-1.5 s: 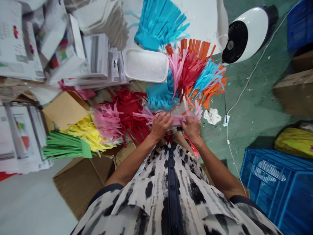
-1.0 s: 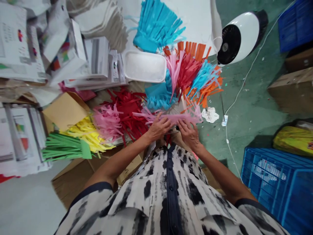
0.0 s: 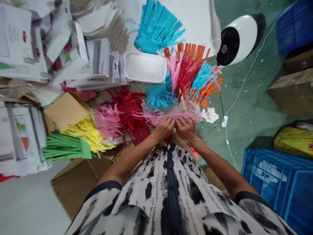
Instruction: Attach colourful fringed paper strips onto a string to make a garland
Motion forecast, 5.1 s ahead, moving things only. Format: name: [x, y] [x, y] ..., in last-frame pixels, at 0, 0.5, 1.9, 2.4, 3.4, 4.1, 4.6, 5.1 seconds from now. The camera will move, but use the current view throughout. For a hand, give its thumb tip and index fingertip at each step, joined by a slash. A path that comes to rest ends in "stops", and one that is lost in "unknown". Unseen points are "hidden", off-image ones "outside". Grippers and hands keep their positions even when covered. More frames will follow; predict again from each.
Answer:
left hand: [173, 125]/[174, 123] [172, 122]/[173, 123] [166, 117]/[166, 114] [168, 124]/[174, 120] [171, 120]/[173, 119] [168, 116]/[165, 116] [169, 115]/[168, 113] [158, 120]/[162, 118]
right hand: [178, 124]/[175, 121] [176, 122]/[173, 121] [180, 116]/[183, 116] [176, 124]/[173, 118] [179, 118]/[177, 117] [180, 115]/[181, 116] [179, 116]/[177, 115] [183, 118]/[180, 115]

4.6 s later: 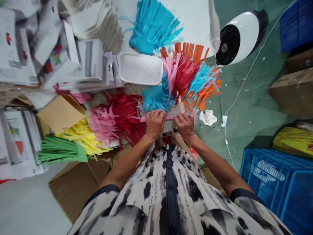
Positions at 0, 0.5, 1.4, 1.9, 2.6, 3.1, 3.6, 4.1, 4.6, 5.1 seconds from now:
pink fringed paper strip: [169, 118] [166, 118] [171, 118] [170, 118] [172, 116] [170, 116] [158, 130] [142, 145] [114, 147] [140, 122]
left hand: [166, 118]/[165, 116] [155, 123]/[159, 121] [168, 118]/[166, 118] [165, 116]/[165, 116] [171, 119]/[169, 121] [168, 120]/[167, 122] [167, 124]/[169, 122] [154, 133]/[152, 126] [112, 125]/[116, 120] [148, 107]/[147, 110]
right hand: [176, 119]/[174, 118] [181, 121]/[178, 118] [177, 117]/[176, 118] [177, 116]/[177, 116] [174, 117]/[174, 120] [173, 117]/[172, 121] [175, 119]/[167, 116] [150, 118]/[149, 119] [149, 125]/[146, 118] [149, 99]/[152, 105]

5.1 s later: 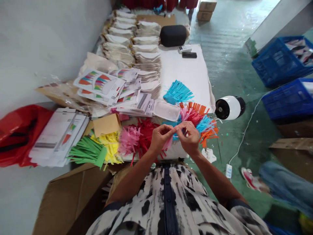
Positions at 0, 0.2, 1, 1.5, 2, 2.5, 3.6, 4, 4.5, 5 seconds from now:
pink fringed paper strip: [169, 137] [165, 135] [161, 139] [163, 140] [163, 145] [167, 147] [167, 150] [169, 150] [171, 149] [183, 121]
left hand: [176, 130]/[173, 132] [170, 127]/[166, 127] [162, 128]/[162, 128] [164, 137]/[165, 135] [164, 144]/[166, 143] [167, 148]/[169, 147] [168, 153]/[168, 153] [171, 153]/[170, 152] [173, 150]/[174, 154] [153, 149]/[155, 151]
right hand: [177, 127]/[177, 130] [172, 118]/[171, 120] [166, 122]/[164, 121] [167, 134]/[166, 132] [167, 142]/[166, 142] [169, 147]/[169, 146] [168, 151]/[169, 150] [170, 150]/[171, 150] [179, 147]/[178, 146] [191, 123]/[189, 120]

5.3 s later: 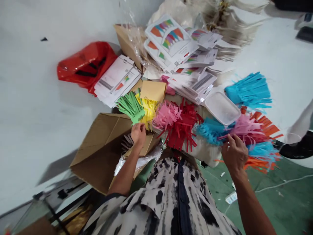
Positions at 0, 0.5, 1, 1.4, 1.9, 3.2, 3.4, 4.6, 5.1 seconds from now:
left hand: [145, 126]/[146, 125] [142, 122]/[144, 120] [141, 121]/[141, 120] [137, 118]/[138, 118] [137, 126]/[139, 121] [131, 118]/[133, 123] [138, 123]/[141, 130] [148, 116]/[146, 118] [146, 113]/[145, 117]
right hand: [228, 142]/[229, 134] [239, 178]/[241, 178] [238, 171]/[238, 175] [159, 123]/[160, 123] [153, 118]/[155, 118] [153, 117]/[155, 118] [155, 118]/[155, 116] unknown

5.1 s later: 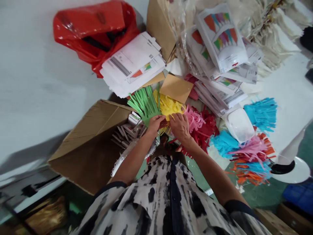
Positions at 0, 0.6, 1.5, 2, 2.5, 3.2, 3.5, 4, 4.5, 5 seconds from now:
yellow fringed paper strip: [169, 106] [167, 109] [220, 111] [223, 126] [225, 135] [233, 153] [238, 165] [236, 192] [234, 177] [244, 170]
left hand: [167, 115]/[165, 118] [163, 115]/[162, 113] [170, 123]/[170, 121] [167, 121]/[168, 122] [167, 113]/[165, 114] [221, 147]/[223, 134] [258, 174]/[253, 165] [257, 201]/[244, 191] [243, 189]/[230, 185] [262, 199]/[290, 174]
right hand: [171, 122]/[169, 119] [170, 114]/[170, 116] [256, 116]/[259, 114] [254, 138]/[254, 138] [257, 152]/[257, 151] [263, 168]/[260, 166] [269, 178]/[266, 175] [251, 201]/[249, 184] [265, 187]/[261, 187] [277, 198]/[272, 192]

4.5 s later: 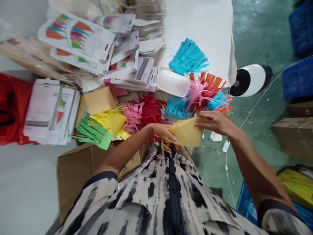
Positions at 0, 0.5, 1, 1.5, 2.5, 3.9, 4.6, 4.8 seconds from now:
yellow fringed paper strip: [186, 133] [189, 122] [199, 122] [186, 125] [184, 129] [183, 128] stops
left hand: [177, 143]/[179, 144] [188, 140]/[193, 104] [185, 127]/[193, 118] [166, 129]/[173, 114] [179, 137]/[181, 135] [178, 124]/[175, 125] [185, 139]/[188, 132] [183, 139]/[187, 132]
right hand: [194, 126]/[199, 126] [206, 127]/[201, 125] [218, 121]/[212, 119] [201, 134]/[195, 132] [193, 142]/[189, 134] [191, 126]/[192, 129] [192, 127]/[193, 126] [189, 136]/[188, 128]

